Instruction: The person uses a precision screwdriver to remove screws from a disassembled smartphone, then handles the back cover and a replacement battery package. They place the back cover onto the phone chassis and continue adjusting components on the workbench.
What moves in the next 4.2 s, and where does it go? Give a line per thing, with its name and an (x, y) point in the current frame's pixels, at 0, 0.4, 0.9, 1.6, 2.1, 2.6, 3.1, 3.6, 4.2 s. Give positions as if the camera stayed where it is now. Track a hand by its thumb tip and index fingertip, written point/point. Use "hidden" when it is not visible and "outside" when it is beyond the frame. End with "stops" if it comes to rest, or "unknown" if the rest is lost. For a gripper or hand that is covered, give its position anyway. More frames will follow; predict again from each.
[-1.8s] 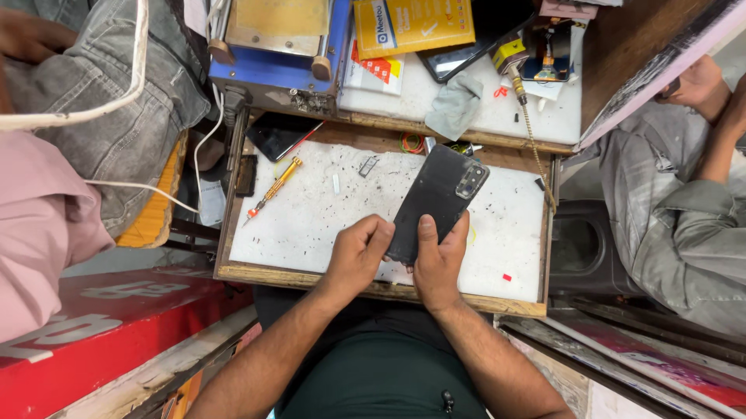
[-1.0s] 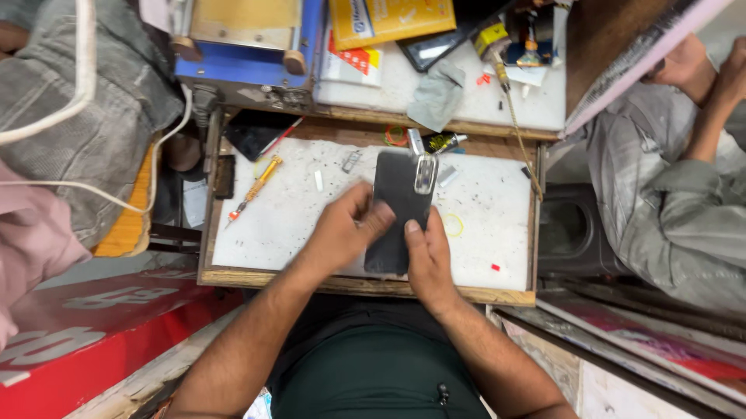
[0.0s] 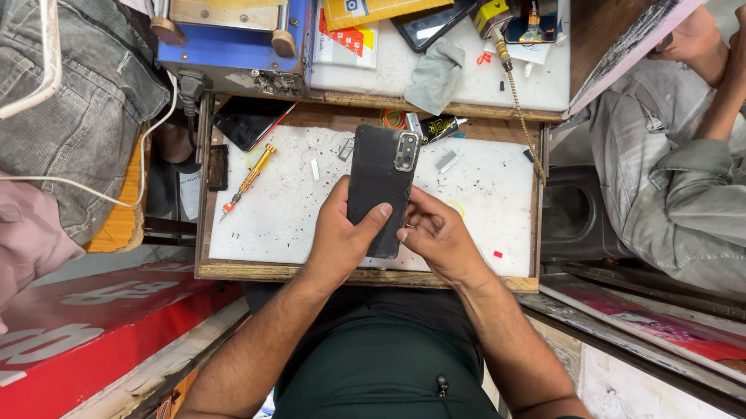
black smartphone back cover: (381, 192) (381, 187) (377, 186) (375, 183) (379, 185) (376, 182) (374, 185) (401, 196) (370, 188)
left hand: (388, 206)/(382, 189) (387, 203)/(381, 183) (384, 199)/(376, 182) (384, 199)/(374, 186) (385, 200)/(376, 186) (384, 200)/(375, 186) (384, 203)/(376, 187) (394, 216)/(381, 206) (375, 207)/(365, 192)
right hand: (401, 233)/(395, 190) (403, 218)/(395, 185) (403, 217)/(393, 193) (398, 232)/(390, 199) (402, 214)/(396, 202) (403, 211)/(395, 206) (398, 220)/(396, 210) (419, 203)/(418, 202) (473, 197)/(461, 209)

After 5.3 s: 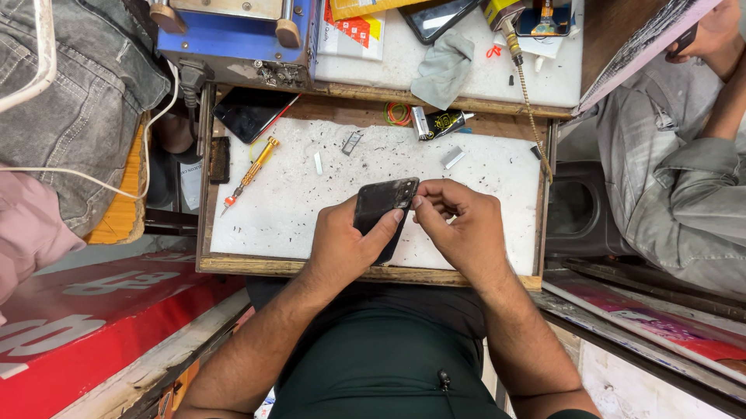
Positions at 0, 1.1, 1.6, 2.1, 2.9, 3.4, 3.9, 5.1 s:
black smartphone back cover: (384, 218) (383, 224) (385, 222) (357, 220) (391, 215) (392, 216) (382, 232) (387, 252)
left hand: (398, 216)/(396, 198) (396, 217)/(396, 202) (396, 215)/(393, 200) (371, 202)/(374, 195) (399, 221)/(394, 207) (394, 220)/(389, 208) (396, 224)/(394, 207) (404, 234)/(410, 223)
right hand: (418, 201)/(417, 192) (415, 204)/(411, 197) (418, 198)/(419, 192) (502, 192)/(492, 195) (421, 203)/(423, 194) (420, 195)/(424, 192) (416, 205)/(414, 193) (424, 199)/(422, 221)

